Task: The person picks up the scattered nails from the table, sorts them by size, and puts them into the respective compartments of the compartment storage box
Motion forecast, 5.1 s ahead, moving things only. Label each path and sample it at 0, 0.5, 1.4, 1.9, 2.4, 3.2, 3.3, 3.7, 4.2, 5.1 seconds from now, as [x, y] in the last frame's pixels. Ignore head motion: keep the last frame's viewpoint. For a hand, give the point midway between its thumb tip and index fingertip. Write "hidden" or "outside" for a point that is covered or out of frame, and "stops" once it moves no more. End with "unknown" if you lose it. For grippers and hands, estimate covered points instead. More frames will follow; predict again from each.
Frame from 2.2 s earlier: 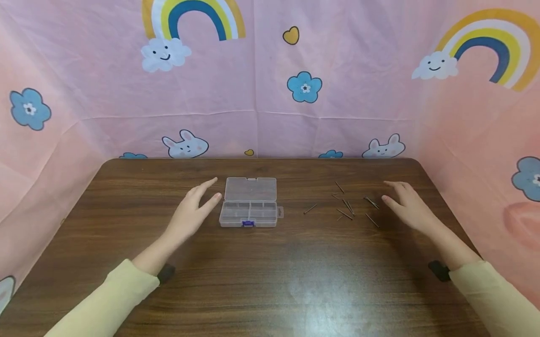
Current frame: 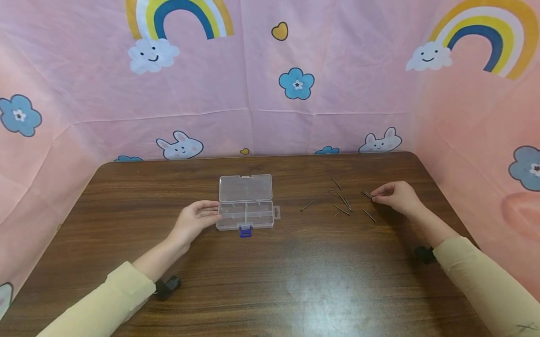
metal nail: [367, 195] [369, 194] [344, 177] [318, 178] [284, 185] [257, 198] [257, 199] [256, 204] [257, 205] hidden
right hand: [363, 197] [364, 194] [337, 179] [312, 179] [280, 186] [254, 198] [253, 199] [252, 204] [252, 204] [285, 185]

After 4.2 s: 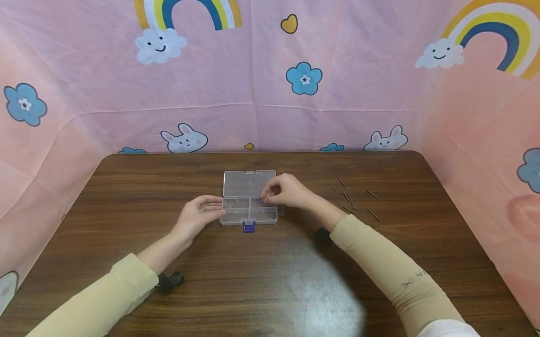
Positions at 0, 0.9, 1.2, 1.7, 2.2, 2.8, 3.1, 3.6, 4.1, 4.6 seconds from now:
right hand: [255, 199] [289, 181] [308, 176] [338, 173] [359, 177] [362, 186] [363, 190] stops

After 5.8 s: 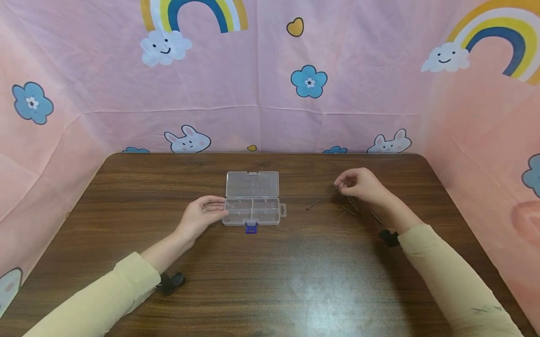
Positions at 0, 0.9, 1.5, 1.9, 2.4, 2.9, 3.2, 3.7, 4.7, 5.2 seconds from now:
metal nail: [338, 187] [295, 189] [276, 194] [267, 201] [266, 204] [267, 208] stops
right hand: [329, 187] [287, 189] [269, 195] [261, 202] [259, 204] [263, 199] [273, 193] [296, 184] [330, 176] [335, 178]

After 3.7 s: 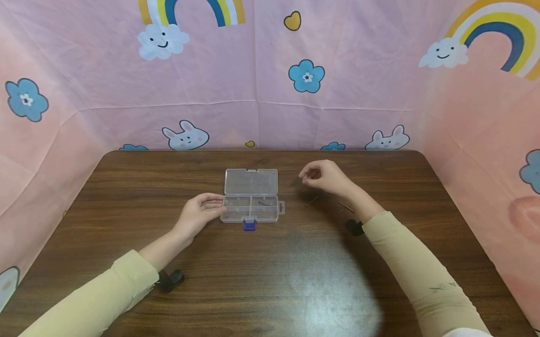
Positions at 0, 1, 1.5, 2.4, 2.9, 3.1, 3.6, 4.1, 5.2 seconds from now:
metal nail: [341, 179] [341, 179] [341, 179] [342, 177] [340, 174] [339, 171] [320, 172] [294, 180] [263, 199]
right hand: [293, 179] [328, 171] [332, 174] [333, 179] [333, 175] [331, 173] [314, 172] [289, 180] [257, 198]

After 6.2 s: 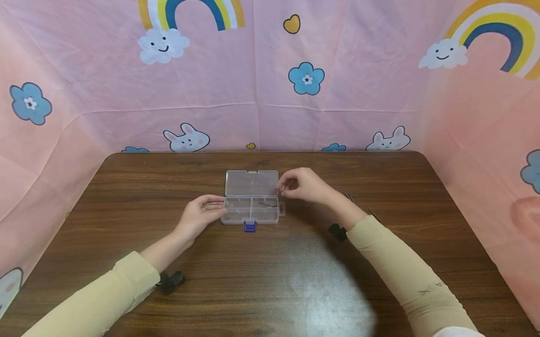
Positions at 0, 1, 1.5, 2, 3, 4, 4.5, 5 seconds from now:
metal nail: [311, 203] [311, 203] [311, 203] [311, 203] [304, 195] [276, 195] [266, 198] [264, 200]
right hand: [272, 191] [297, 195] [302, 200] [304, 202] [297, 195] [271, 196] [260, 199] [256, 201]

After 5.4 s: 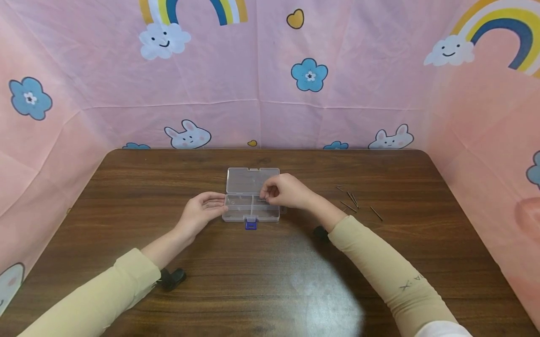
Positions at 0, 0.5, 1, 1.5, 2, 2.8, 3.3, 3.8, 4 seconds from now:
right hand: [257, 198] [257, 198] [259, 199] [277, 193] [300, 189] [339, 189] [356, 196] [366, 204] [366, 208]

